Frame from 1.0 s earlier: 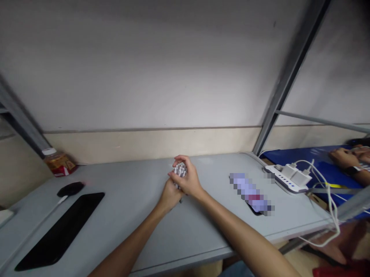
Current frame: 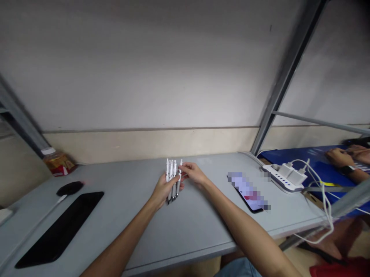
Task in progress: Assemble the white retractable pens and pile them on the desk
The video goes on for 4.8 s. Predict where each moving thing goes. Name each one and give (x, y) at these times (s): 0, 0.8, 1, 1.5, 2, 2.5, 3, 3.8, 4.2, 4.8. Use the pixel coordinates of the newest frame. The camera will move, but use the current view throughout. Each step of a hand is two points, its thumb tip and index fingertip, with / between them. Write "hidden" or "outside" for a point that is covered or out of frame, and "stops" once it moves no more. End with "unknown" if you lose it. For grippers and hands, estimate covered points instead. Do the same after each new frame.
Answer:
bunch of white retractable pens: (172, 178) (171, 187) (170, 188) (170, 190) (170, 191) (172, 193) (171, 193) (171, 193) (165, 183) (165, 183)
white retractable pen: (180, 171) (182, 173) (182, 174) (179, 177) (178, 178) (179, 178) (178, 178) (187, 175) (184, 170) (181, 176)
left hand: (181, 176)/(179, 174) (173, 180)/(168, 173) (171, 178)/(167, 171) (169, 179)/(174, 173) (173, 179)/(174, 176) (172, 180)/(173, 177) (175, 181)/(173, 174) (177, 181)/(178, 175) (178, 177)/(178, 178) (169, 180)/(173, 185)
right hand: (179, 167)/(180, 171) (179, 179)/(180, 178) (180, 181)/(179, 177) (173, 187)/(177, 177) (173, 191)/(174, 182) (175, 192)/(174, 179) (174, 192)/(172, 178) (180, 166)/(178, 169) (185, 161)/(190, 167) (189, 175)/(192, 183)

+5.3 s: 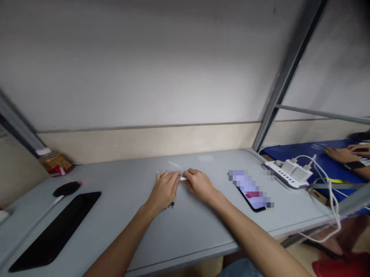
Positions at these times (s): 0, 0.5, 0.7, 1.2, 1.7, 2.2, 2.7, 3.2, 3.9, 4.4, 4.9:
white retractable pen: (182, 178) (183, 182) (183, 182) (184, 181) (184, 180) (186, 168) (185, 171) (182, 177) stops
left hand: (180, 180)/(182, 180) (181, 181)/(181, 185) (182, 181)/(181, 186) (181, 182)/(182, 185) (181, 182)/(183, 185) (176, 174)/(179, 173) (177, 177)/(181, 175) (178, 180)/(182, 180) (179, 179)/(182, 181) (178, 179)/(180, 180) (176, 178)/(178, 181)
right hand: (188, 180)/(184, 179) (186, 183)/(184, 182) (183, 185)/(182, 184) (186, 184)/(184, 183) (191, 180)/(186, 181) (195, 165)/(193, 163) (194, 173)/(189, 170) (189, 180)/(182, 177) (186, 179)/(182, 177) (186, 178)/(186, 179) (189, 173)/(191, 183)

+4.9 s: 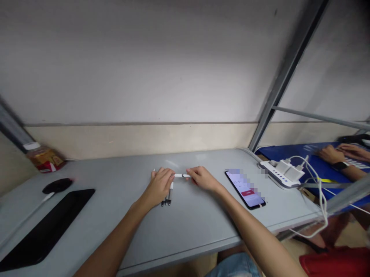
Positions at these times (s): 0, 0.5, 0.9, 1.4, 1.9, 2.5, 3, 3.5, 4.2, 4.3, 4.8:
white retractable pen: (180, 175) (180, 173) (178, 174) (203, 168) (205, 169) (207, 169) (206, 168) (205, 169) (208, 182) (209, 184) (211, 187)
white retractable pen: hidden hidden hidden hidden hidden hidden hidden (173, 187) (176, 186) (176, 186) (178, 173)
left hand: (174, 176)/(176, 179) (172, 175)/(173, 179) (169, 175)/(170, 182) (175, 176)/(177, 175) (165, 175)/(168, 174) (161, 173)/(164, 171) (168, 177)/(169, 174) (175, 183)/(174, 181) (181, 191)/(183, 189) (181, 191)/(182, 191) (176, 182)/(179, 181)
right hand: (187, 171)/(189, 181) (185, 178)/(185, 172) (185, 175)/(185, 178) (203, 154)/(199, 156) (205, 153)/(204, 151) (206, 153)/(207, 151) (206, 154)/(206, 151) (203, 155)/(203, 155) (206, 168)/(206, 168) (207, 169)/(207, 169) (207, 172)/(205, 167)

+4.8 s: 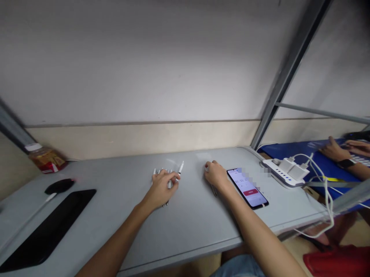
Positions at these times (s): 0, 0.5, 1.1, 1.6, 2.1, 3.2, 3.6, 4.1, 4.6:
left hand: (176, 183)/(180, 182) (170, 176)/(173, 177) (172, 176)/(175, 179) (168, 177)/(171, 182) (169, 174)/(169, 183) (171, 178)/(173, 182) (172, 176)/(171, 183) (174, 179)/(174, 179) (171, 176)/(176, 175)
right hand: (208, 172)/(206, 167) (194, 175)/(190, 160) (186, 175)/(187, 184) (188, 167)/(188, 182) (186, 172)/(183, 169) (189, 172)/(187, 172) (188, 176)/(186, 172) (188, 174)/(187, 175) (198, 172)/(193, 171)

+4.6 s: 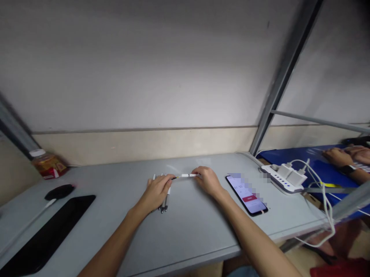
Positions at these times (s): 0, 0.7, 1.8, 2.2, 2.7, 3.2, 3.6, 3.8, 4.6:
white retractable pen: (183, 176) (181, 179) (179, 179) (179, 179) (180, 179) (178, 178) (180, 180) (178, 180) (198, 176)
right hand: (197, 177)/(192, 176) (194, 178)/(188, 176) (190, 175)/(190, 185) (187, 181)/(187, 177) (188, 179)/(188, 180) (189, 175)/(191, 182) (187, 182)/(187, 179) (188, 178)/(191, 186) unknown

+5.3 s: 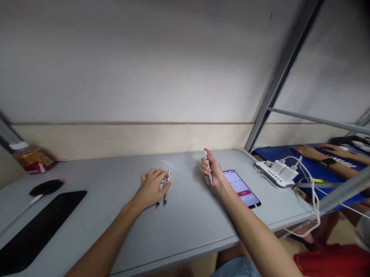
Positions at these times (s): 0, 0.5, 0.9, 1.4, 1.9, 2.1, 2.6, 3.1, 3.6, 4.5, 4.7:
white retractable pen: (209, 168) (206, 168) (203, 168) (203, 180) (207, 186) (208, 188) (209, 194) stops
white retractable pen: (168, 188) (168, 188) (169, 187) (169, 182) (170, 168) (176, 175) (177, 176) (175, 176) stops
left hand: (169, 183)/(169, 181) (171, 185)/(171, 183) (173, 189)/(174, 189) (171, 184)/(172, 184) (166, 174)/(170, 175) (169, 178)/(175, 179) (171, 179)/(173, 179) (165, 177)/(167, 183) (168, 177)/(167, 183) stops
right hand: (206, 154)/(206, 150) (203, 154)/(202, 150) (199, 156)/(198, 152) (197, 167)/(197, 167) (201, 173)/(198, 165) (188, 173)/(187, 162) (185, 172)/(188, 181) (185, 171)/(187, 182) (185, 174)/(183, 177) (182, 181)/(181, 177) (180, 179)/(178, 177)

